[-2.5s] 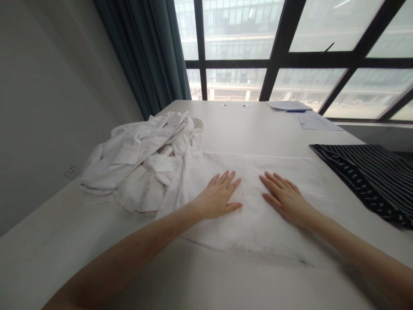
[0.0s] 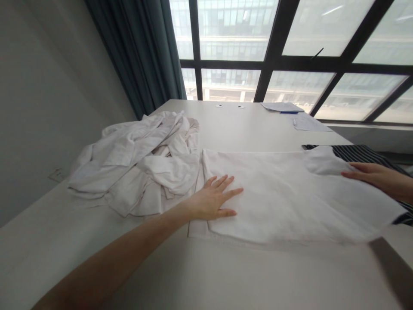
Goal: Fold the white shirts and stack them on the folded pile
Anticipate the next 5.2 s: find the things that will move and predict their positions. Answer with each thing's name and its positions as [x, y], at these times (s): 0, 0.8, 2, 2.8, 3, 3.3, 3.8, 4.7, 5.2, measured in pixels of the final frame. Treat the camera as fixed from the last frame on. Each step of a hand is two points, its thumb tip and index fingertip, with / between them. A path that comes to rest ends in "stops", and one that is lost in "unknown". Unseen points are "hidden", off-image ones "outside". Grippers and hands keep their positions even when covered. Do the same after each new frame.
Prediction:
white shirt: [284, 196] [251, 211] [262, 206] [264, 205] [264, 205] [265, 206] [264, 207] [264, 190] [253, 171]
left hand: [238, 217]/[243, 192] [208, 155]/[216, 161] unknown
right hand: [342, 167]/[334, 166] [237, 209]/[228, 189] [257, 212]/[239, 200] [253, 225]/[239, 206] [265, 236]/[256, 232] [256, 251]/[248, 255] [256, 263]/[244, 269] [273, 244]/[267, 248] [288, 196]/[284, 196]

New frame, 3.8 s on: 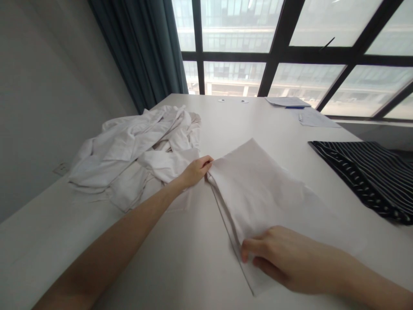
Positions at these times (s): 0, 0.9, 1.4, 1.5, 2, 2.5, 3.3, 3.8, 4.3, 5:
white shirt: [269, 205] [268, 187] [256, 167] [256, 166] [258, 173] [258, 172] [256, 168] stops
left hand: [212, 164]/[213, 167] [207, 167]/[213, 158] [203, 179]/[211, 164] [204, 181]/[209, 165] [203, 181]/[208, 166] [205, 186]/[216, 179] [211, 185]/[210, 188] [206, 182]/[205, 184] [204, 186]/[208, 188] [203, 186]/[206, 187]
right hand: [259, 262]/[247, 268] [277, 243]/[271, 246] [293, 194]/[289, 194] [300, 191]/[297, 191] [298, 217]/[295, 221] [295, 204]/[295, 207] [297, 193]/[290, 187] [293, 191]/[291, 190] stops

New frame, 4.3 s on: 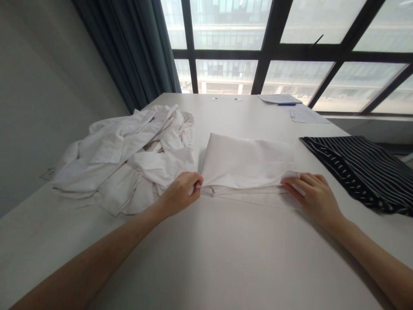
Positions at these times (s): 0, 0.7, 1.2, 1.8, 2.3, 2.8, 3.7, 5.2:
white shirt: [248, 165] [248, 165] [247, 166] [250, 167] [249, 172] [249, 171] [250, 171] [250, 180]
left hand: [196, 186]/[200, 188] [195, 186]/[198, 187] [194, 188]/[199, 188] [193, 190]/[198, 189] [192, 190]/[198, 187] [210, 196]/[222, 192] [211, 200]/[227, 199] [213, 200]/[215, 202]
right hand: [286, 186]/[282, 185] [285, 188]/[282, 187] [287, 190]/[282, 190] [309, 185]/[309, 184] [289, 210]/[289, 213] [274, 205]/[275, 203] [276, 201]/[276, 205] [262, 226]/[260, 219]

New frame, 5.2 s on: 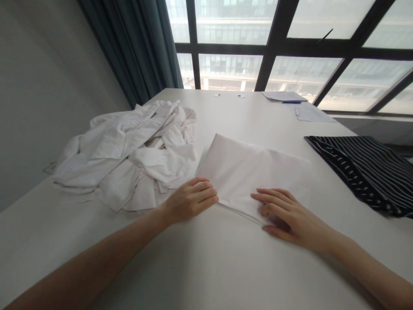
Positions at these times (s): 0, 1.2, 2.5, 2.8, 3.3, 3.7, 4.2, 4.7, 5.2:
white shirt: [254, 179] [255, 185] [257, 188] [258, 188] [257, 191] [260, 189] [257, 173] [256, 170] [256, 169]
left hand: [216, 199]/[217, 201] [220, 222]/[241, 218] [222, 232]/[243, 225] [218, 228]/[243, 224] [219, 229]/[242, 230] [208, 187]/[220, 181] [205, 185]/[213, 176] [204, 181]/[210, 176] [203, 179]/[206, 176]
right hand: [265, 226]/[263, 219] [273, 234]/[271, 232] [264, 222]/[249, 216] [266, 214]/[252, 206] [261, 225]/[245, 213] [272, 222]/[249, 222] [286, 202]/[265, 203] [285, 197]/[269, 199] [280, 198]/[266, 198]

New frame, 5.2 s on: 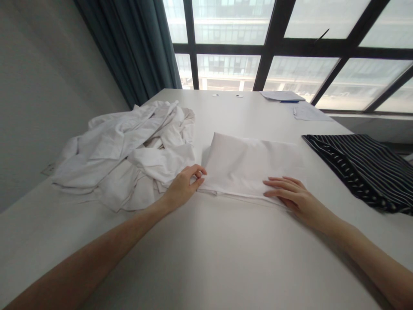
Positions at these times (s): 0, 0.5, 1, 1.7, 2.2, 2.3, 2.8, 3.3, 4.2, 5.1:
white shirt: [254, 168] [250, 174] [250, 174] [250, 174] [251, 175] [251, 179] [256, 200] [258, 202] [254, 200] [258, 211]
left hand: [202, 179]/[205, 175] [207, 191]/[202, 188] [207, 180]/[201, 174] [222, 209]/[240, 204] [222, 224]/[240, 215] [225, 241]/[245, 224] [205, 192]/[221, 169] [200, 176]/[214, 171] [195, 162]/[205, 155] [222, 175]/[227, 164]
right hand: [278, 196]/[264, 197] [282, 195]/[277, 201] [266, 201]/[264, 201] [267, 204]/[250, 205] [275, 199]/[257, 193] [277, 194]/[262, 188] [268, 199]/[256, 185] [249, 207]/[230, 203] [220, 237]/[197, 223] [248, 175]/[237, 177]

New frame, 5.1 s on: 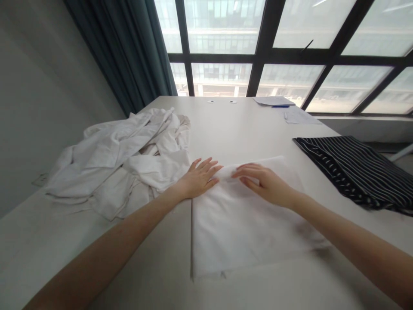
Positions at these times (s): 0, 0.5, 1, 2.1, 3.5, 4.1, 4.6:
white shirt: [252, 214] [250, 218] [254, 234] [254, 237] [252, 241] [243, 242] [238, 238]
left hand: [217, 179]/[221, 168] [216, 178]/[217, 167] [216, 182]/[211, 178] [224, 176]/[220, 177] [220, 188]/[212, 187] [219, 181]/[205, 186] [220, 180]/[202, 178]
right hand: [240, 178]/[231, 181] [247, 172]/[251, 172] [236, 182]/[241, 181] [229, 180]/[231, 179] [228, 182]/[244, 187] [238, 177]/[250, 180] [247, 173]/[261, 181]

